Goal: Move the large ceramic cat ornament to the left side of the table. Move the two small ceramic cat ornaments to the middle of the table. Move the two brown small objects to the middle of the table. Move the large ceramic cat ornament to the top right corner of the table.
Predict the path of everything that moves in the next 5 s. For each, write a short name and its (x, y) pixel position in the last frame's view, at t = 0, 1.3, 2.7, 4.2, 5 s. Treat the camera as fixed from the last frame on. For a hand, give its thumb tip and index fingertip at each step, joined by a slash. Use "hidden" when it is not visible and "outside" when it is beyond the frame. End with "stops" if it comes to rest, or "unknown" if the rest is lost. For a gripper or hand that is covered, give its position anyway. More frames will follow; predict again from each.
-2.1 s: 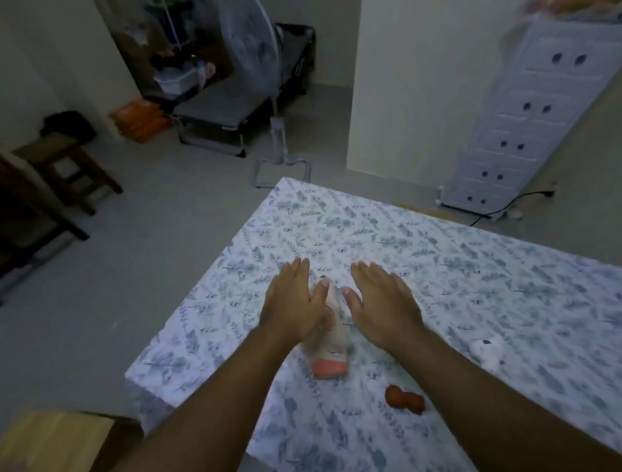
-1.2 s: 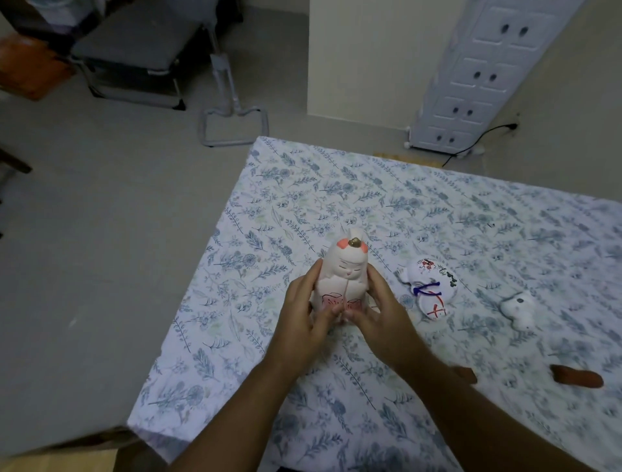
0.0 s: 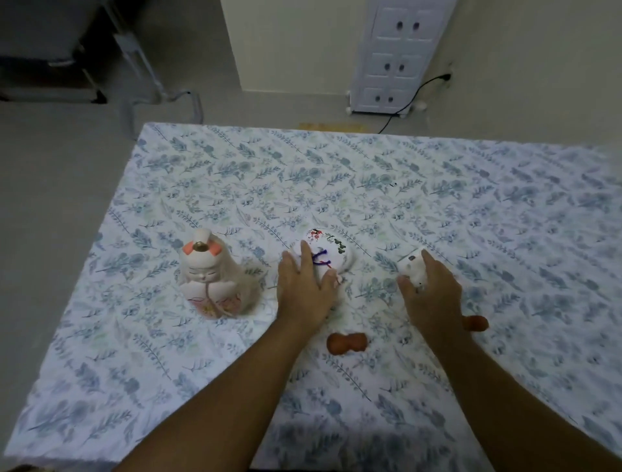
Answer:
white ceramic cat with blue ribbon: (326, 253) (338, 242) (332, 243) stops
tiny white ceramic cat: (413, 269) (376, 262) stops
small brown figurine: (347, 343) (347, 343) (354, 333) (355, 328) (356, 328)
small brown figurine: (473, 323) (473, 323) (415, 320) (390, 329) (390, 329)
left hand: (332, 267)/(302, 241) (341, 267)/(340, 230) (365, 339)/(355, 317) (360, 342)/(361, 326) (199, 302)/(171, 271)
right hand: (398, 278)/(420, 255) (371, 276)/(373, 243) (401, 324)/(404, 307) (380, 347)/(388, 339) (221, 322)/(227, 261)

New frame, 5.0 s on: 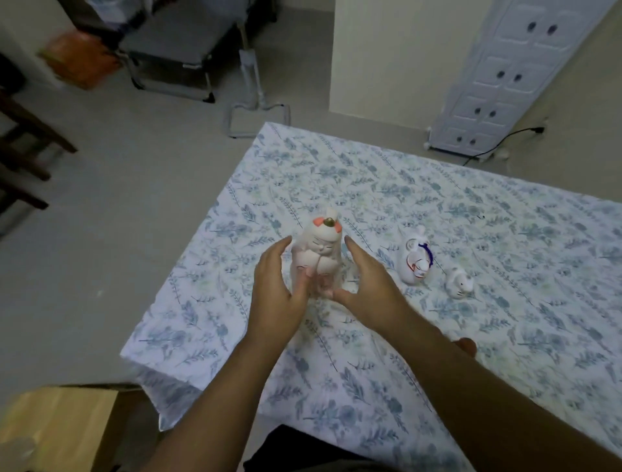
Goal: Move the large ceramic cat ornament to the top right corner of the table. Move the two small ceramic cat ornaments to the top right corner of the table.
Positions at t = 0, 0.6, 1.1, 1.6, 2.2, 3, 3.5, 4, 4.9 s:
large cream and orange ceramic ornament: (318, 258) (452, 221) outside outside outside outside stops
white ceramic cat with blue ribbon: (416, 258) (416, 258) (416, 258) (416, 258) (416, 258) (416, 258) (463, 264) outside outside
tiny white ceramic cat: (459, 283) (459, 283) (459, 283) hidden hidden hidden (508, 296) outside outside
left hand: (315, 268)/(295, 239) (455, 225)/(462, 187) outside outside outside (445, 260)/(415, 230) (476, 279)/(470, 250) outside outside
right hand: (323, 292)/(336, 243) (454, 261)/(493, 209) outside outside outside (446, 288)/(446, 254) (491, 301)/(509, 277) outside outside

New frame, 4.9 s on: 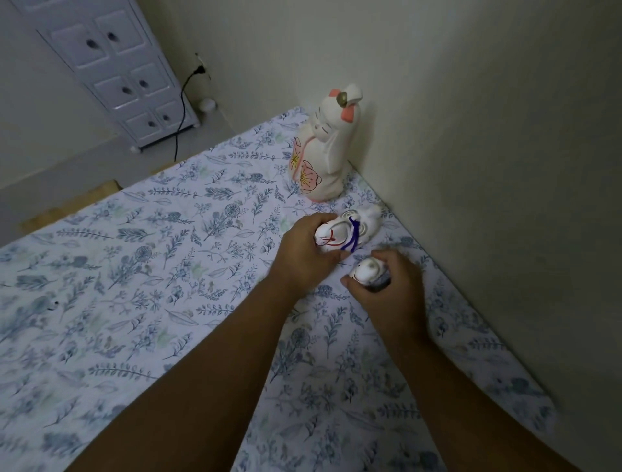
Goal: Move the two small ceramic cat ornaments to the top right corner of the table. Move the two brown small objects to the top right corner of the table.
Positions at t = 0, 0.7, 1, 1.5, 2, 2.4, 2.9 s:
small brown figurine: outside outside outside outside (222, 460) (401, 328) (409, 321)
small brown figurine: hidden hidden hidden outside (290, 451) (435, 343) (436, 347)
left hand: (346, 255)/(336, 223) (258, 331)/(233, 291) outside outside (232, 471)/(235, 443) (407, 339)/(407, 302) (414, 337)/(411, 294)
right hand: (342, 283)/(368, 262) (292, 335)/(326, 282) outside/(94, 450) outside (283, 457)/(287, 468) (426, 346)/(432, 354) (423, 352)/(434, 361)

